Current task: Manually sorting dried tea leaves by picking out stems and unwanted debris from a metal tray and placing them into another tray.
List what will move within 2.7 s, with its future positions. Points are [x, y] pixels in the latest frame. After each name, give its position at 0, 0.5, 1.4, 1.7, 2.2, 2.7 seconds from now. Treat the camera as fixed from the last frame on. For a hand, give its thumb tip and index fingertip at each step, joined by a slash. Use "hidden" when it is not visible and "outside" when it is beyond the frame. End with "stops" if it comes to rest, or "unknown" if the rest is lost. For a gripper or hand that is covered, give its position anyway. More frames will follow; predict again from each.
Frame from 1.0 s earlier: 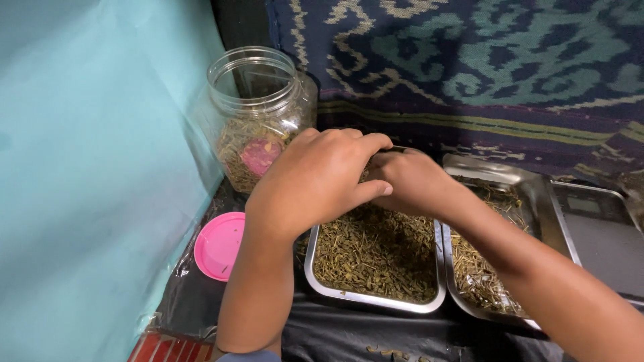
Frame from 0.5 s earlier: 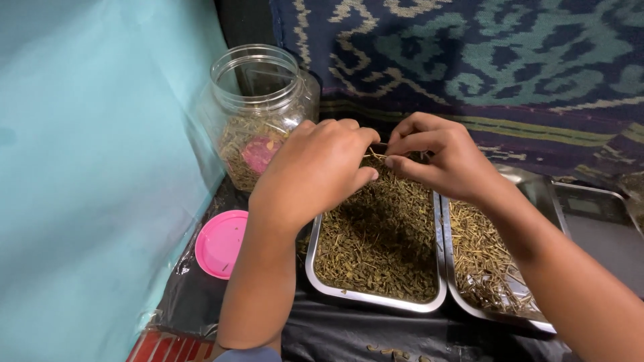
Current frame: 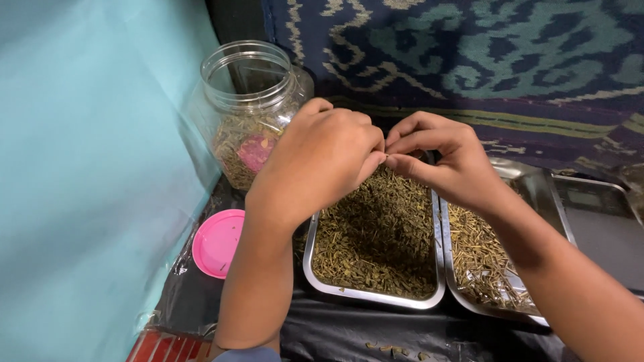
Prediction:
thin dried tea stems: [386, 155] [357, 132] [384, 151] [388, 150] [417, 182] hidden
left hand: [384, 158]/[366, 162] [349, 127]/[346, 131] [380, 151]/[369, 150] [379, 148]/[367, 152] [380, 169]/[377, 139] [378, 174]/[377, 133]
right hand: [386, 162]/[383, 161] [363, 188]/[363, 176] [386, 153]/[377, 152] [400, 144]/[380, 153] [431, 189]/[430, 194] [447, 201]/[440, 189]

